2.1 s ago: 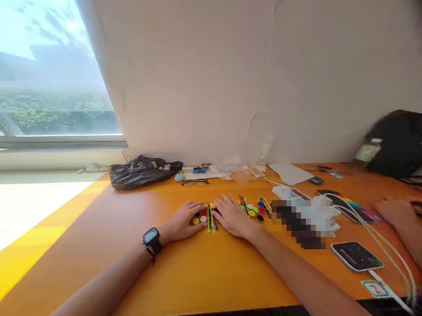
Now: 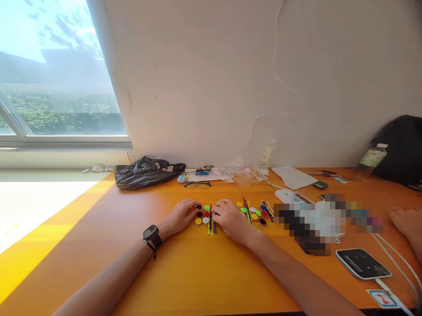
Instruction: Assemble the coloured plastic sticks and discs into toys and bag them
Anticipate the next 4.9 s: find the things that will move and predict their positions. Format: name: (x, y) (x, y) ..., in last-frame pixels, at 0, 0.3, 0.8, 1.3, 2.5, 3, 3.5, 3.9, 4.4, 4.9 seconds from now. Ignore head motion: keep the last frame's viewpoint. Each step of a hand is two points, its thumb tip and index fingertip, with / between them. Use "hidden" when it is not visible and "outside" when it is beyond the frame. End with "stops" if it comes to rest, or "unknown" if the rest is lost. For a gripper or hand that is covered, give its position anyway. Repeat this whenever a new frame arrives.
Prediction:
blue plastic disc: (199, 206) (198, 204) (197, 199) (206, 208) (207, 215) (210, 216) (208, 211) (204, 207) (199, 201) (187, 188)
blue plastic stick: (214, 225) (210, 226) (211, 217) (205, 206) (202, 216) (204, 217) (206, 212) (204, 207) (201, 198) (189, 187)
left hand: (200, 209)/(202, 211) (199, 208)/(201, 207) (200, 203)/(199, 201) (210, 213)/(206, 208) (212, 219)/(212, 215) (206, 214)/(212, 214) (209, 210)/(209, 211) (204, 206)/(205, 207) (198, 201)/(198, 200) (185, 190)/(185, 189)
right hand: (218, 218)/(213, 222) (215, 218)/(210, 222) (216, 208)/(215, 212) (215, 210)/(211, 211) (214, 219)/(213, 224) (216, 214)/(215, 219) (222, 207)/(217, 199) (231, 199)/(239, 229) (224, 202)/(228, 232) (222, 204)/(224, 233)

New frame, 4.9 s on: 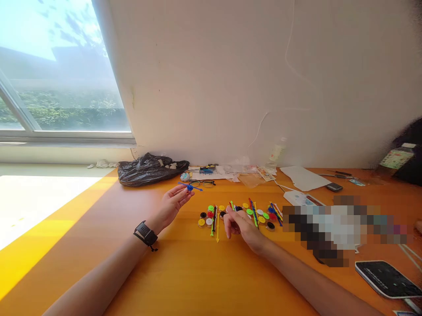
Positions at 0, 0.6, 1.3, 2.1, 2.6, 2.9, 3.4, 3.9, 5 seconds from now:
blue plastic disc: (190, 188) (186, 205) (186, 208) hidden hidden hidden hidden hidden hidden
blue plastic stick: (192, 187) (187, 205) (189, 207) (176, 208) stops
left hand: (188, 189)/(188, 188) (187, 206)/(177, 203) (193, 209)/(192, 208) (207, 223)/(207, 218) (205, 216)/(210, 219) (205, 213)/(208, 216) (207, 213)/(207, 213) (208, 215)/(210, 215) (207, 215)/(211, 215)
right hand: (227, 206)/(229, 238) (223, 211)/(224, 242) (222, 223)/(217, 223) (222, 227)/(215, 226) (221, 221)/(216, 218) (220, 222)/(215, 221) (220, 221)/(220, 224) (221, 221)/(222, 227) (222, 217)/(219, 217)

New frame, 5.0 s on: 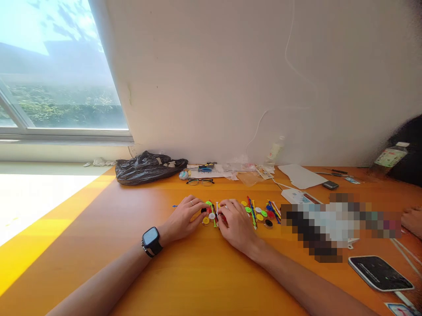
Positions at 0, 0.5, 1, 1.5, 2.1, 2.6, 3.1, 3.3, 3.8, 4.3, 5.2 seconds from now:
black plastic disc: (203, 210) (200, 213) hidden hidden hidden hidden (199, 206) (199, 206) (199, 206) (198, 208) (207, 225)
black plastic stick: (216, 213) (216, 213) hidden hidden (218, 214) (220, 210) (217, 204) (217, 205) (220, 207) (219, 204) (202, 229)
left hand: (206, 213)/(209, 213) (207, 219)/(200, 220) (206, 216)/(203, 219) (208, 217)/(207, 217) (207, 216)/(202, 219) (208, 217)/(205, 215) (201, 208)/(202, 214) (201, 207)/(206, 209) (204, 210)/(208, 202) (209, 210)/(199, 216) (216, 231)/(211, 234)
right hand: (221, 215)/(218, 215) (218, 217)/(215, 217) (217, 217)/(214, 218) (218, 217)/(218, 221) (219, 218)/(219, 222) (221, 211)/(223, 216) (221, 206)/(222, 210) (220, 209)/(220, 210) (222, 206)/(223, 215) (222, 207)/(224, 212) (213, 226)/(216, 230)

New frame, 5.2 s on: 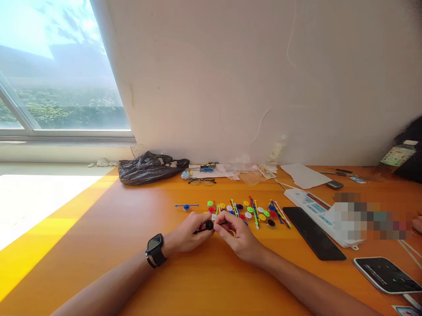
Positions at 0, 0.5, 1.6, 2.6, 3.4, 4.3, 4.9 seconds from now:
black plastic disc: (209, 225) (210, 223) (212, 221) (208, 213) (191, 192) (179, 188) (186, 200)
black plastic stick: (204, 229) (204, 228) (213, 221) (208, 217) (191, 192) (181, 184) (189, 200)
left hand: (217, 231)/(213, 234) (221, 231)/(216, 230) (214, 218)/(212, 223) (211, 212)/(211, 214) (191, 190)/(191, 191) (182, 186)/(181, 189) (196, 208)/(196, 202)
right hand: (215, 226)/(218, 230) (216, 225)/(216, 227) (219, 221)/(217, 225) (225, 217)/(218, 203) (224, 218)/(231, 242) (218, 220)/(225, 245) (213, 245)/(228, 250)

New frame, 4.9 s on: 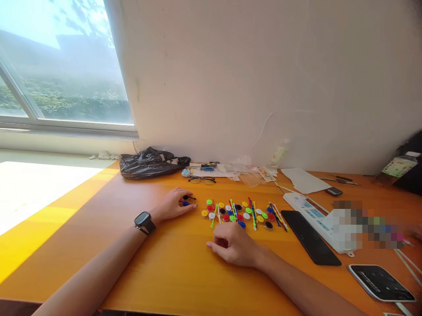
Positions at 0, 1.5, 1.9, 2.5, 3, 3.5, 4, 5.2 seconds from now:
white plastic disc: (212, 215) (212, 215) (212, 215) (212, 215) (210, 218) (205, 207) (211, 220) (212, 227)
white plastic stick: (219, 215) (220, 217) (220, 213) (219, 204) (217, 201) (227, 194) (218, 212) (216, 221)
left hand: (196, 206)/(195, 200) (207, 217)/(209, 221) unknown
right hand: (210, 243)/(225, 248) (224, 226)/(226, 230) (226, 222)/(227, 227) (223, 217)/(224, 222) (223, 214)/(222, 209) (229, 205)/(225, 207) (229, 214)/(224, 218) (222, 229)/(218, 234)

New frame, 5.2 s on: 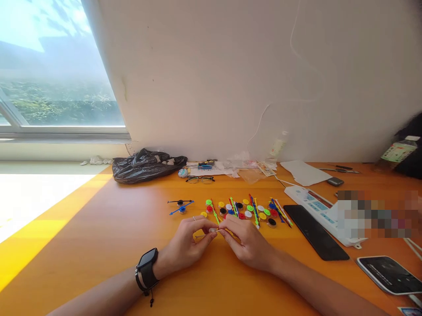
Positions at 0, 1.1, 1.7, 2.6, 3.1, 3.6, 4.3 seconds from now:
white plastic disc: (213, 230) (213, 222) (207, 218) (162, 180) (171, 187) (185, 194) (185, 194)
white plastic stick: (215, 228) (214, 226) (210, 217) (162, 178) (171, 186) (188, 195) (187, 194)
left hand: (215, 232)/(218, 234) (217, 222)/(217, 224) (212, 215)/(213, 214) (161, 181)/(161, 178) (170, 183)/(171, 185) (185, 194)/(183, 197) (187, 192)/(188, 196)
right hand: (223, 231)/(219, 237) (229, 223)/(223, 200) (233, 223)/(246, 245) (227, 226)/(235, 252) (225, 228)/(233, 254) (223, 231)/(233, 253) (223, 232)/(234, 253)

